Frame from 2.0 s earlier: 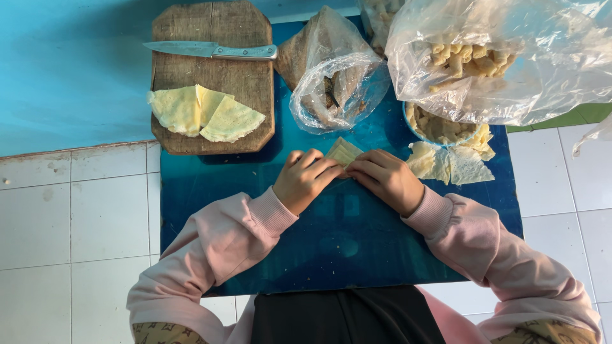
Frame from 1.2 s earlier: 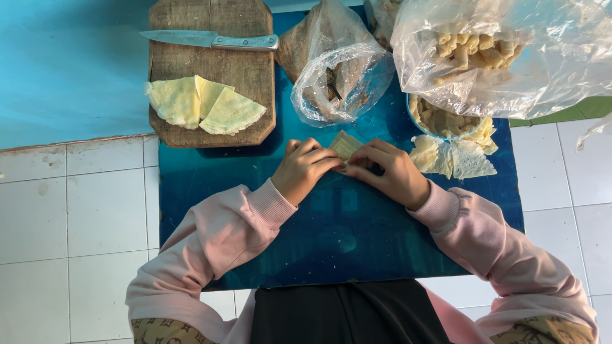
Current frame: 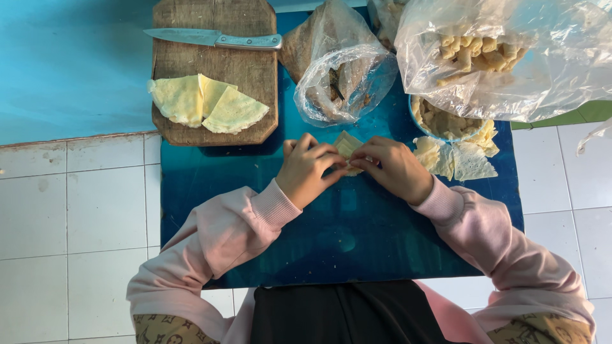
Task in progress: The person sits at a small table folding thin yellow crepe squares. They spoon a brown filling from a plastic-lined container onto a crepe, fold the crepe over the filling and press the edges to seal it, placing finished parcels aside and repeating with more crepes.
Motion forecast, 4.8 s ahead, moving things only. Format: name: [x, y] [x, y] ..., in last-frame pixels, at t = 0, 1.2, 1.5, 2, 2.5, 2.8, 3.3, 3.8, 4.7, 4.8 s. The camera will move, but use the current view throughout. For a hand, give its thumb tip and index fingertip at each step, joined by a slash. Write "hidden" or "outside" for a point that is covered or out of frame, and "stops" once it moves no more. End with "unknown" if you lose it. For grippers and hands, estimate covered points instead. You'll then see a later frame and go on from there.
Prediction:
left hand: [345, 174]/[340, 166] [343, 167]/[340, 163] [341, 167]/[338, 161] [339, 162]/[333, 156] [341, 163]/[337, 159] [340, 161]/[336, 157] [339, 158]/[336, 154] [342, 157]/[336, 153] [337, 148]/[337, 144] [336, 148]/[339, 138]
right hand: [356, 164]/[354, 159] [354, 164]/[352, 156] [354, 168]/[352, 160] [353, 156]/[349, 152] [351, 155]/[348, 150] [353, 167]/[347, 159] [350, 161]/[347, 152] [349, 154]/[346, 148] stops

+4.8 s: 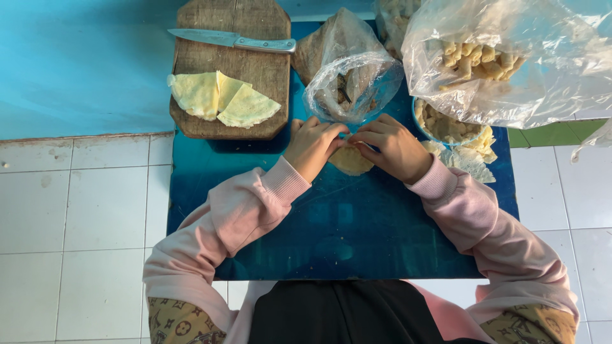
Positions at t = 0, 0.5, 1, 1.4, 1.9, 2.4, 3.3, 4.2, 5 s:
thin yellow crepe piece: [348, 143] [346, 141] [342, 135] [339, 138] [335, 142] [342, 147] [346, 157] [349, 163] [348, 168]
left hand: [343, 144]/[346, 134] [335, 146]/[342, 141] [335, 146]/[336, 132] [343, 152]/[335, 134] [339, 150]/[332, 145] [341, 155]/[339, 143] [348, 165]/[346, 149] [347, 175]/[348, 160] [349, 180]/[352, 164]
right hand: [358, 151]/[352, 141] [356, 149]/[349, 138] [352, 138]/[349, 128] [349, 144]/[347, 131] [349, 157]/[343, 141] [369, 150]/[360, 134] [423, 148]/[422, 127] [389, 169]/[352, 153] [381, 183]/[356, 164]

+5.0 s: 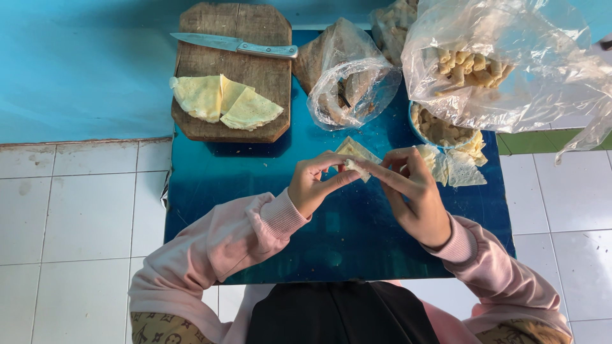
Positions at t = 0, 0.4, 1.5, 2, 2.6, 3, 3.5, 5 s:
thin yellow crepe piece: [355, 167] [349, 167] [362, 181] [419, 151] hidden hidden hidden hidden
left hand: [355, 179]/[357, 164] [353, 179]/[353, 164] [359, 191]/[357, 172] [378, 201]/[378, 178] [368, 185]/[368, 180] [365, 185]/[364, 180] [338, 175]/[336, 151] [337, 158]/[343, 151]
right hand: [387, 181]/[364, 162] [375, 192]/[359, 170] [372, 198]/[379, 177] [433, 163]/[438, 153] [530, 61]/[537, 68] [531, 75]/[536, 70] [402, 137]/[404, 118] [361, 95]/[353, 82]

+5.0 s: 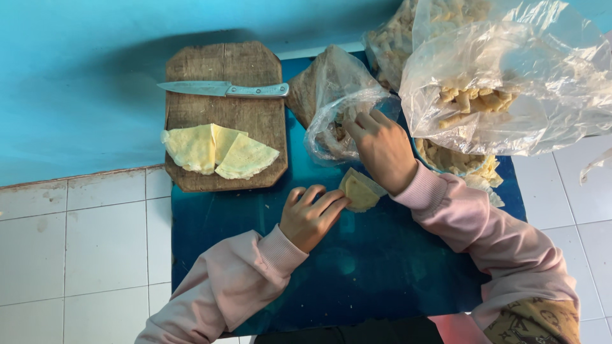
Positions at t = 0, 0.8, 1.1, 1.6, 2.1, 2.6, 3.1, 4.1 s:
left hand: [339, 206]/[346, 199] [352, 221]/[356, 211] [344, 210]/[352, 199] [347, 208]/[349, 196] [347, 211]/[355, 205] [348, 211]/[354, 206] [344, 213]/[351, 206] [343, 214]/[345, 208]
right hand: [359, 138]/[349, 126] [359, 140]/[358, 117] [370, 201]/[372, 181] [370, 217]/[374, 209] [466, 191]/[471, 166] [466, 203]/[463, 179] [467, 192]/[461, 170] [363, 216]/[359, 187]

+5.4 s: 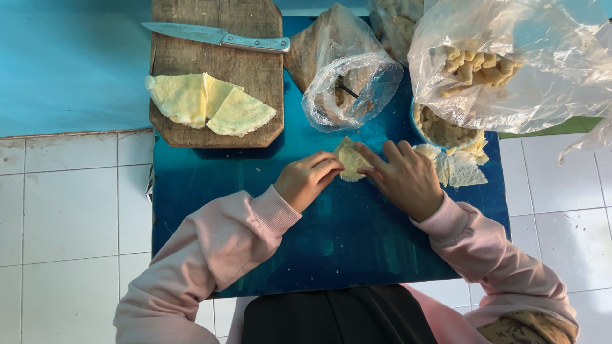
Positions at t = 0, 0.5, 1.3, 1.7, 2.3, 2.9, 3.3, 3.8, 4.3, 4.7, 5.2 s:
right hand: [360, 171]/[357, 142] [407, 153]/[430, 130] [416, 162]/[417, 136] [369, 159]/[341, 136] [382, 158]/[352, 130] [378, 157]/[349, 131] [378, 170]/[343, 149] [417, 162]/[423, 129] [396, 188]/[416, 170] [354, 104]/[366, 90] [353, 72]/[353, 64]

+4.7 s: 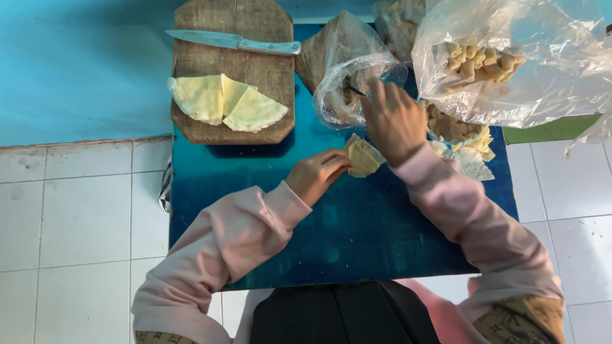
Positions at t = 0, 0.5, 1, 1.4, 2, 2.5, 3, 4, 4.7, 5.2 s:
small black spoon: [353, 89] [351, 80] [356, 89] [374, 105] [371, 161] [373, 151] [354, 99] stops
left hand: [348, 172]/[348, 164] [349, 171]/[347, 164] [348, 170]/[348, 164] [350, 170]/[353, 161] [352, 167]/[351, 160] [351, 165]/[351, 157] [349, 168]/[353, 144] [351, 168]/[362, 155] [349, 169]/[356, 158] [345, 169]/[355, 157]
right hand: [362, 98]/[373, 84] [361, 69]/[361, 62] [363, 91]/[363, 87] [390, 114]/[389, 110] [393, 174]/[384, 162] [403, 176]/[387, 150] [362, 114]/[366, 97] [382, 161]/[382, 154] [371, 164]/[370, 154] [380, 170]/[366, 153]

